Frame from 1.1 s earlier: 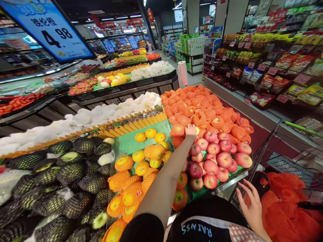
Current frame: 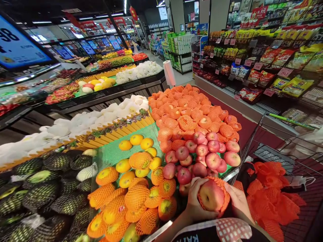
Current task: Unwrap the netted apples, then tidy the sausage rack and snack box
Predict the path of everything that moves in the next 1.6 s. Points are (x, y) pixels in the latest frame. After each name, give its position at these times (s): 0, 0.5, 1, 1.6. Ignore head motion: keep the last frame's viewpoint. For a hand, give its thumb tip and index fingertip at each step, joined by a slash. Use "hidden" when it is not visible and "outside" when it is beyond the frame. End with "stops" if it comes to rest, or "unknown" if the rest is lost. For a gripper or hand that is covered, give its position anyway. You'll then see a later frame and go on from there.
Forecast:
yellow-red apple: (210, 196) (198, 157) (198, 153) (198, 150)
left hand: (218, 217)/(207, 181) (201, 163)/(195, 149) (205, 160)/(199, 144) (204, 158)/(200, 146)

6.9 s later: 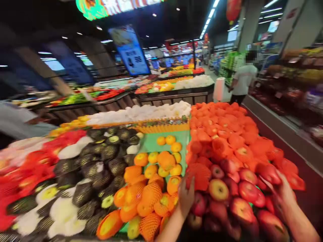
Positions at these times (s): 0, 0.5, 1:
red apple: hidden (284, 181) (277, 195)
orange foam net: (198, 176) (205, 177) (209, 179)
left hand: (193, 178)/(193, 175) (200, 178)/(200, 177) (205, 179)/(204, 178)

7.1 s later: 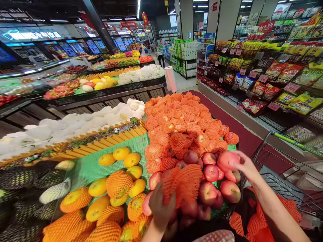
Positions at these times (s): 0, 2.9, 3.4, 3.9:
red apple: (154, 151) (154, 151) (149, 148) (201, 203)
orange foam net: (154, 151) (154, 151) (148, 149) (202, 204)
left hand: (171, 187)/(172, 184) (176, 155)/(176, 150) (156, 154)/(145, 145) (207, 226)/(201, 203)

